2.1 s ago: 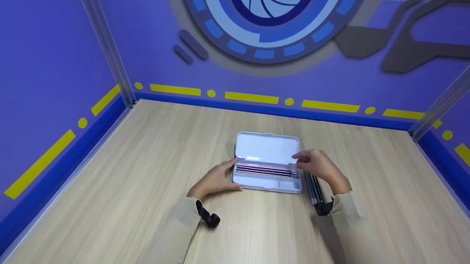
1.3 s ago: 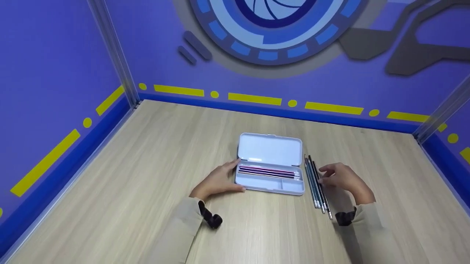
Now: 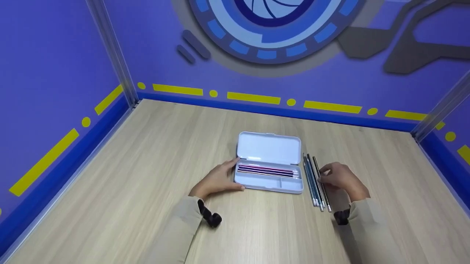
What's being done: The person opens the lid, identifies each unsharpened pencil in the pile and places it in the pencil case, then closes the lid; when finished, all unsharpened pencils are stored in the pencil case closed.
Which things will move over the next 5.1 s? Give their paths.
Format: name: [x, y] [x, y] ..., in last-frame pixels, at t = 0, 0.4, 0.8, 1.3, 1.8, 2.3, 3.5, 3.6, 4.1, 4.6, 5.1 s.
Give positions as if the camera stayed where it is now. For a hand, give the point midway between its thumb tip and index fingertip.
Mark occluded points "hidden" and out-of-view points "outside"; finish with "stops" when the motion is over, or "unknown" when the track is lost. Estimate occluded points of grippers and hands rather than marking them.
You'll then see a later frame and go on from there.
dark unsharpened pencil: [322, 184] [324, 182] [324, 181] [311, 160] [295, 155] [279, 156] [268, 167] stops
right hand: [322, 180] [322, 179] [322, 176] [311, 160] [294, 157] [276, 158] [275, 164] [278, 163] [297, 164] [313, 168] [317, 175]

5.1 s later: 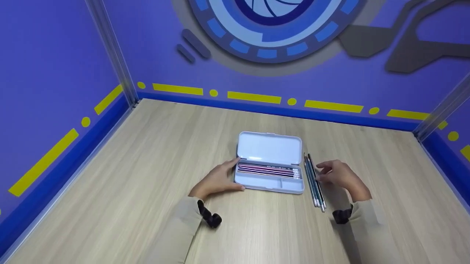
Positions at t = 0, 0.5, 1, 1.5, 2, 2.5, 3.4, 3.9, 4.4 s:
dark unsharpened pencil: [317, 180] [317, 180] [318, 176] [319, 175] [320, 173] [317, 160] [290, 152] [276, 158] [269, 173]
right hand: [318, 175] [320, 178] [319, 176] [318, 175] [320, 173] [318, 161] [293, 156] [278, 163] [274, 170]

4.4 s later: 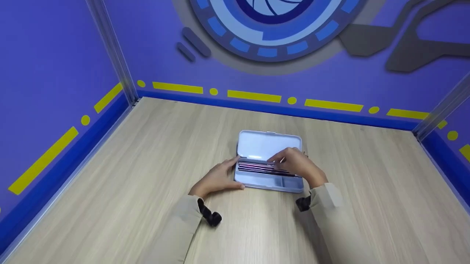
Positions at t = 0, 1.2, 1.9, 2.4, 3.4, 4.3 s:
white hinged pencil case: [269, 161] [269, 161] [269, 161] [270, 161] [269, 170] [268, 173]
right hand: [274, 168] [279, 142] [275, 141] [276, 142] [280, 161] [277, 179]

